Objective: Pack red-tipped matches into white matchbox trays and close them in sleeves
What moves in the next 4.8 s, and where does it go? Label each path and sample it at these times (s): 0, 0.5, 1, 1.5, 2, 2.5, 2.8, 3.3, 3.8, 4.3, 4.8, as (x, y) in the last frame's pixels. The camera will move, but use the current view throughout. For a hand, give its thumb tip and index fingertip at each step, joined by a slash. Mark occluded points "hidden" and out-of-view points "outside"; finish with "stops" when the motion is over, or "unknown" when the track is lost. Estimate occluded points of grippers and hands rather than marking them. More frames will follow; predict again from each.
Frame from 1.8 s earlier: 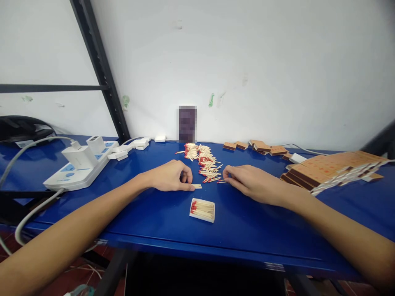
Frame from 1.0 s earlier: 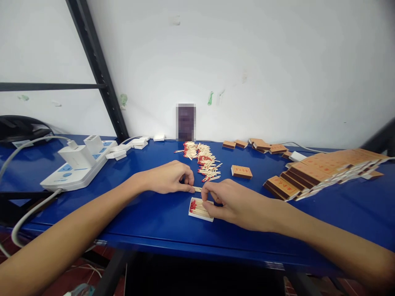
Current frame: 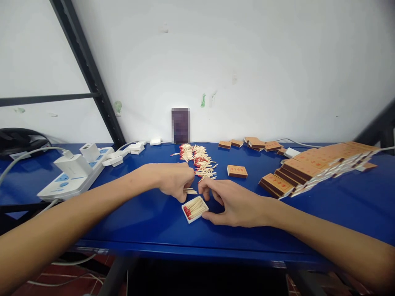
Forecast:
white matchbox tray with matches: (195, 209) (200, 200) (200, 199) (199, 198) (198, 201) (200, 198) (201, 202) stops
small bunch of red-tipped matches: (191, 191) (191, 187) (199, 195) hidden hidden hidden hidden hidden hidden hidden hidden
left hand: (181, 196)/(178, 192) (180, 193)/(181, 190) (191, 201)/(189, 197) (197, 193)/(197, 188) (198, 197)/(188, 195) (199, 200)/(194, 197) (200, 190)/(200, 191) (195, 184)/(201, 184) (198, 186)/(201, 185) (204, 188)/(200, 186) (199, 185)/(202, 187)
right hand: (206, 218)/(201, 198) (206, 210)/(207, 196) (202, 209)/(208, 195) (202, 211)/(205, 193) (205, 209)/(205, 205) (210, 190)/(210, 191) (217, 181)/(216, 181) (216, 181)/(215, 183) (216, 181)/(216, 184) (210, 183)/(210, 185) (215, 177)/(211, 180)

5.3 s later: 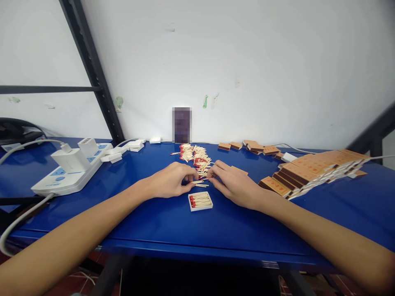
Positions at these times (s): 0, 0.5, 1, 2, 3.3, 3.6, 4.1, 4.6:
left hand: (193, 185)/(197, 185) (197, 188)/(201, 182) (196, 187)/(201, 184) (193, 184)/(193, 186) (200, 191)/(202, 189) (198, 198)/(199, 187) (203, 198)/(202, 190) (201, 213)/(198, 196)
right hand: (212, 178)/(211, 181) (207, 185)/(206, 187) (205, 187)/(207, 190) (203, 184)/(200, 185) (207, 194)/(209, 190) (213, 190)/(219, 195) (212, 191)/(219, 197) (213, 195)/(222, 201)

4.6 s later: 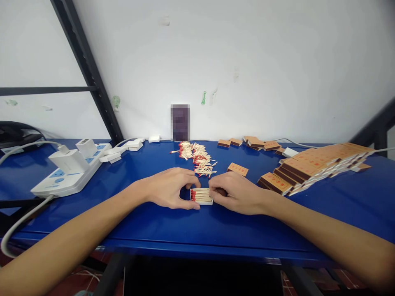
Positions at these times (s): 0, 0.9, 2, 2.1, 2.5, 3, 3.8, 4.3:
white matchbox tray with matches: (202, 197) (202, 198) (195, 190) (194, 188) (192, 188) (193, 190) (195, 190) (197, 191)
orange matchbox sleeve: (238, 169) (238, 169) (234, 170) (230, 169) (213, 193) (213, 191) (215, 191) (211, 192)
left hand: (201, 211)/(198, 194) (202, 210)/(200, 195) (196, 199)/(194, 187) (196, 196)/(193, 187) (194, 195)/(190, 186) (198, 192)/(194, 187) (199, 199)/(198, 189) (203, 205)/(206, 187)
right hand: (213, 192)/(222, 199) (198, 193)/(215, 193) (234, 171)/(235, 168) (229, 173)/(231, 169) (214, 203)/(214, 195) (216, 200)/(216, 194) (217, 199)/(217, 193) (213, 201)/(215, 193)

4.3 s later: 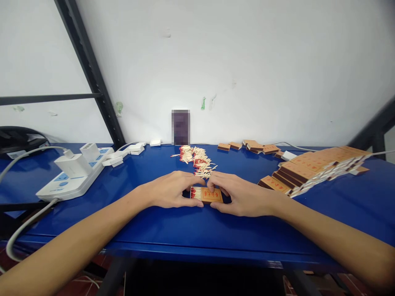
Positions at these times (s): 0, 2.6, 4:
orange matchbox sleeve: hidden (267, 141) (226, 175)
left hand: (204, 208)/(207, 190) (96, 178)/(109, 177) (192, 194)/(203, 187)
right hand: (214, 204)/(216, 197) (274, 142)/(266, 142) (227, 182)/(223, 173)

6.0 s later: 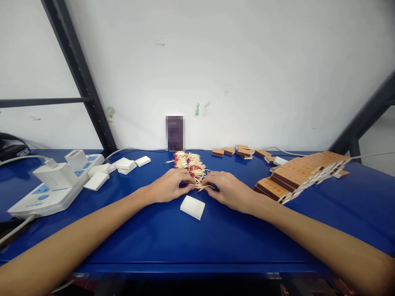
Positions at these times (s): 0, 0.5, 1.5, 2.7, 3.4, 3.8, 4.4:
left hand: (195, 187)/(196, 188) (192, 183)/(197, 183) (195, 184)/(196, 186) (191, 181)/(196, 186) (189, 184)/(195, 186) (183, 182)/(193, 181) (195, 186)/(195, 183)
right hand: (208, 187)/(203, 189) (208, 185)/(203, 185) (210, 176)/(210, 178) (199, 183)/(200, 188) (203, 187)/(195, 183) (203, 200)/(195, 184) (212, 194)/(214, 195)

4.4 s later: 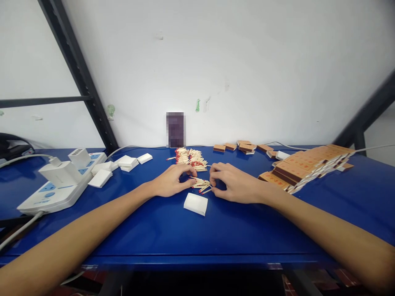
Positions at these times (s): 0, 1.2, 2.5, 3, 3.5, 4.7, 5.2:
empty white matchbox tray: (196, 204) (196, 204) (196, 206) (196, 218) stops
left hand: (197, 181)/(197, 178) (199, 180)/(201, 179) (195, 218)/(194, 209) (194, 190)/(193, 194) (189, 189)/(194, 191) (192, 182)/(194, 184) (183, 187)/(190, 184)
right hand: (214, 189)/(216, 189) (202, 184)/(201, 183) (207, 195)/(207, 196) (208, 184)/(206, 185) (209, 183)/(206, 186) (205, 183)/(205, 186) (206, 189)/(206, 192)

